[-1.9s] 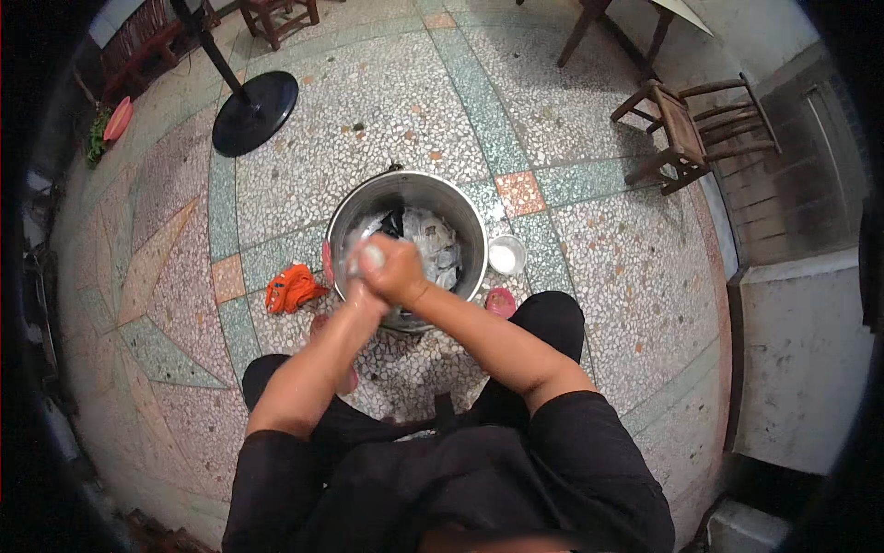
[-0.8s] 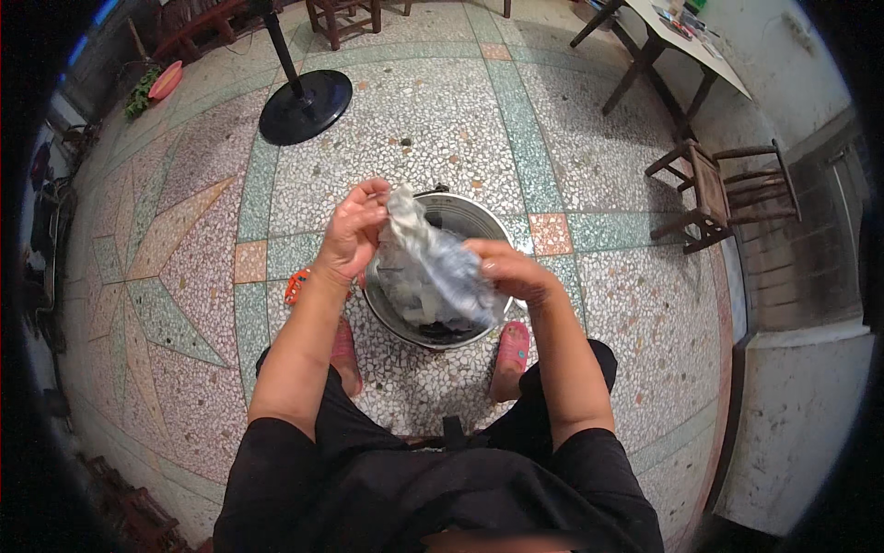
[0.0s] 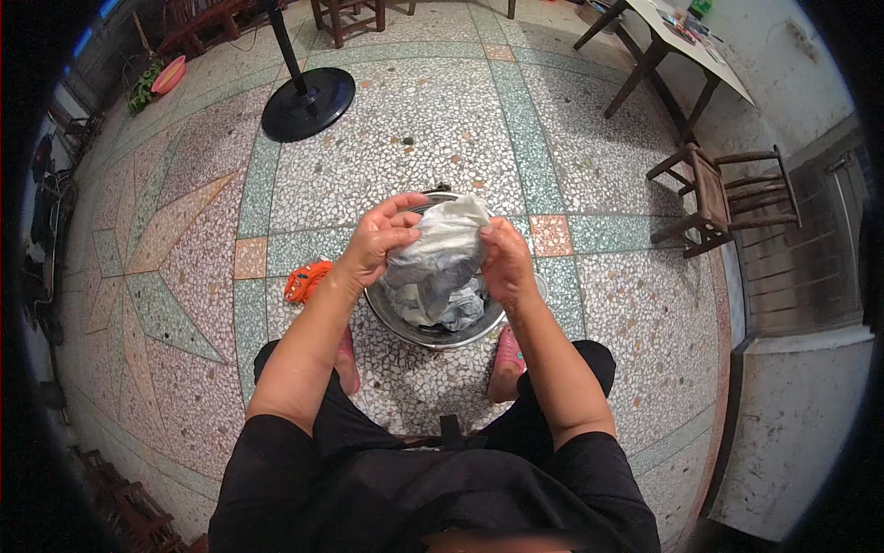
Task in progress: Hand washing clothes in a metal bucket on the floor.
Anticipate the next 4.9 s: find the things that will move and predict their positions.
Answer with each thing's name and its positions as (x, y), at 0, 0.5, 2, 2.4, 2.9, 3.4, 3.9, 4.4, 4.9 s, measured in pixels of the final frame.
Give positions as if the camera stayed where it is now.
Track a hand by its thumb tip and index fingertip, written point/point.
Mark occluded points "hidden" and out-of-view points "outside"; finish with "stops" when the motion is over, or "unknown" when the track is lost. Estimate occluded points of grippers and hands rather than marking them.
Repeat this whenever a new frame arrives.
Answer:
wet blue and white garment: (439, 256) (503, 252) (431, 286) (449, 277) (379, 241) (432, 264) (440, 272) (454, 275) (437, 283)
left hand: (416, 235)/(424, 204) (454, 312)/(450, 293) (407, 234)/(423, 237) (424, 237)/(432, 234) (357, 186)/(370, 180) (394, 213)/(406, 218) (372, 233)/(388, 243) (396, 223)/(405, 236) (434, 284)/(428, 249)
right hand: (487, 231)/(486, 228) (565, 196)/(568, 182) (404, 235)/(410, 237) (458, 206)/(457, 221) (412, 269)/(413, 251) (403, 255)/(408, 231) (371, 262)/(376, 259) (395, 256)/(399, 252) (441, 222)/(433, 233)

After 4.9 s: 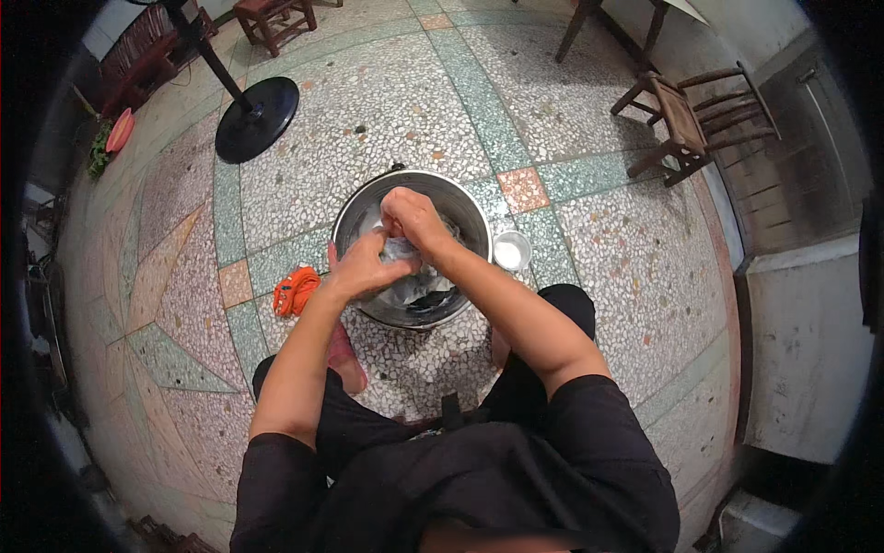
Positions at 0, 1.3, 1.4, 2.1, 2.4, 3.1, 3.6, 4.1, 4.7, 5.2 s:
wet blue and white garment: (405, 265) (401, 232) (374, 243) (388, 238) (398, 253) (395, 256) (398, 250) (401, 268) (383, 256) (424, 217)
left hand: (403, 267)/(390, 234) (370, 234)/(370, 217) (338, 209)/(343, 189) (332, 208)/(353, 212) (322, 223)/(339, 233) (361, 200)/(384, 200) (329, 222)/(342, 230) (371, 221)/(389, 218) (351, 209)/(372, 211) (408, 276)/(403, 248)
right hand: (393, 204)/(388, 217) (431, 200)/(425, 181) (413, 238)/(407, 216) (327, 284)/(333, 268) (328, 268)/(332, 264) (394, 187)/(394, 200) (317, 289)/(328, 274) (370, 213)/(377, 217) (396, 218)/(393, 204) (464, 143)/(457, 139)

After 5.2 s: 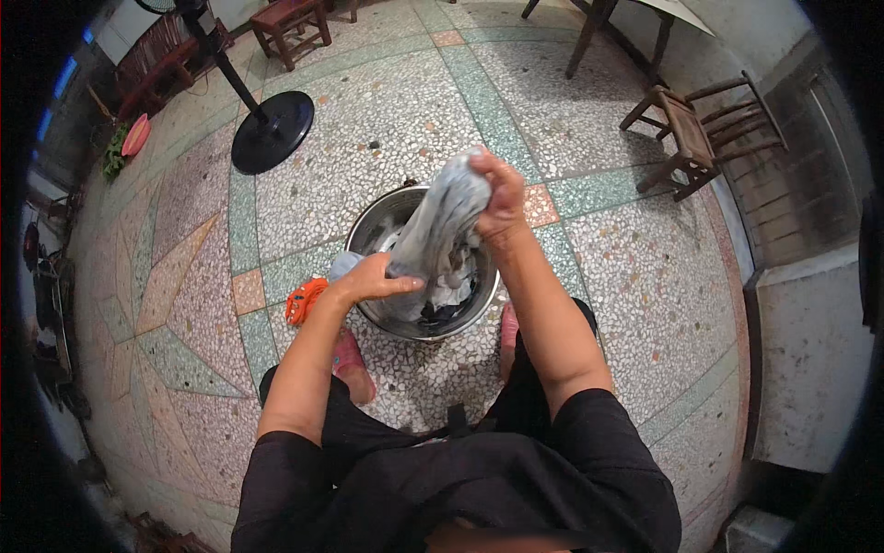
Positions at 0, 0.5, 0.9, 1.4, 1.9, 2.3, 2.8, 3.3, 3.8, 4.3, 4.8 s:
wet blue and white garment: (437, 231) (383, 245) (424, 255) (420, 290) (430, 258) (388, 261) (370, 244) (374, 249) (392, 247) (398, 250) (426, 262)
left hand: (419, 287)/(416, 261) (307, 192)/(327, 194) (359, 220)/(378, 226) (382, 227)/(404, 222) (413, 240)/(414, 236) (353, 220)/(351, 222) (365, 219)/(371, 205) (342, 226)/(350, 199) (306, 210)/(340, 191) (313, 209)/(301, 186) (384, 264)/(370, 238)
right hand: (476, 160)/(468, 156) (417, 239)/(415, 225) (350, 263)/(360, 254) (394, 216)/(399, 220) (451, 177)/(456, 183) (399, 288)/(382, 257) (461, 238)/(450, 229) (469, 180)/(454, 177) (510, 195)/(471, 162) (493, 199)/(467, 180) (487, 185)/(472, 172)

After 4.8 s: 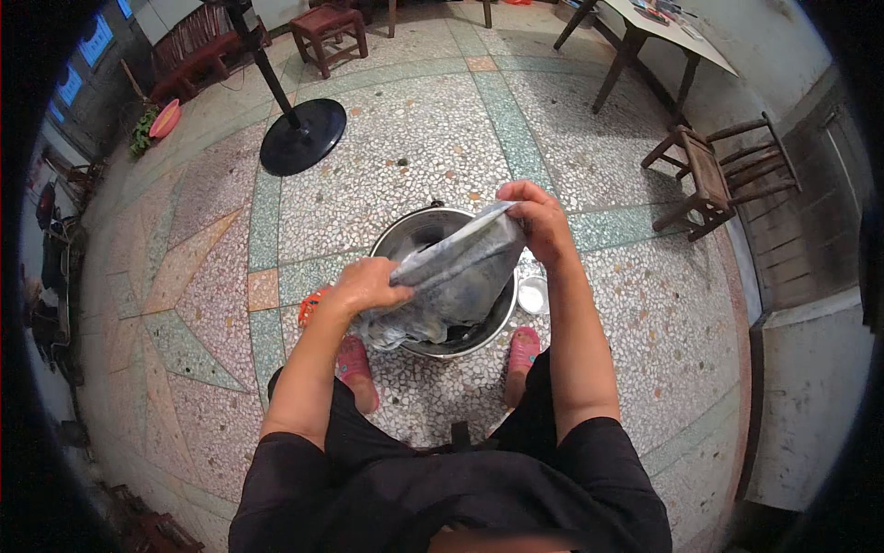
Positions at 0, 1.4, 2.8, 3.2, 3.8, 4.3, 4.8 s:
wet blue and white garment: (449, 281) (453, 283) (413, 272) (437, 270) (431, 239) (443, 257) (444, 285)
left hand: (408, 279)/(396, 252) (394, 241)/(408, 243) (367, 219)/(381, 233) (382, 234)/(403, 232) (365, 214)/(386, 211) (395, 211)/(406, 211) (388, 237)/(400, 244)
right hand: (515, 214)/(502, 200) (383, 273)/(391, 271) (362, 284)/(372, 254) (390, 265)/(402, 252) (524, 187)/(516, 180) (481, 215)/(475, 204) (386, 275)/(392, 271)

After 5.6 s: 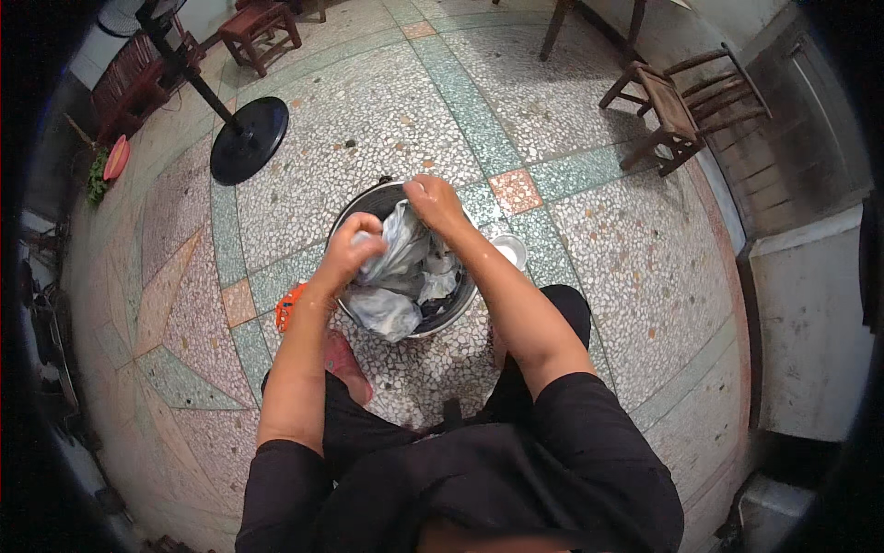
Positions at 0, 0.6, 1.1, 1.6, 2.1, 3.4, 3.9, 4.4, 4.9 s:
wet blue and white garment: (394, 270) (336, 244) (376, 217) (399, 239) (402, 261) (379, 239) (364, 243) (390, 264) (387, 258)
left hand: (380, 247)/(380, 229) (278, 195)/(295, 186) (311, 195)/(326, 189) (343, 197)/(359, 194) (341, 232)/(361, 230) (308, 215)/(330, 199) (317, 230)/(318, 196) (354, 233)/(370, 229) (337, 215)/(347, 206)
right hand: (407, 183)/(409, 194) (376, 249)/(376, 236) (432, 151)/(425, 154) (409, 175)/(407, 178) (328, 281)/(334, 282) (424, 187)/(418, 180) (436, 249)/(416, 226) (398, 210)/(384, 217) (410, 208)/(401, 214)

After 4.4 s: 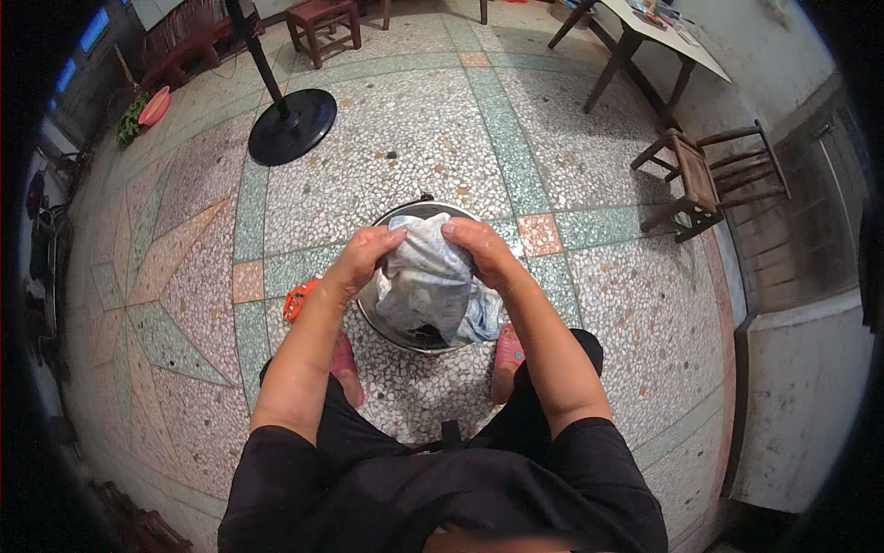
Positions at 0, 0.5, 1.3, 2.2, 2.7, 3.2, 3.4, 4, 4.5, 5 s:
wet blue and white garment: (428, 276) (425, 270) (468, 252) (438, 264) (425, 283) (449, 252) (446, 243) (430, 270) (436, 277) (407, 262)
left hand: (401, 239)/(414, 240) (387, 219)/(398, 213) (444, 296)/(442, 279) (375, 223)/(387, 223) (371, 232)/(382, 245) (410, 244)/(415, 240) (410, 252)/(407, 245) (365, 215)/(382, 215) (385, 233)/(405, 239) (358, 216)/(370, 215)
right hand: (448, 227)/(431, 231) (456, 228)/(446, 232) (512, 206)/(506, 178) (415, 236)/(414, 222) (367, 290)/(371, 288) (496, 177)/(480, 183) (512, 170)/(494, 178) (375, 261)/(381, 251) (372, 273)/(378, 273) (433, 253)/(438, 246)

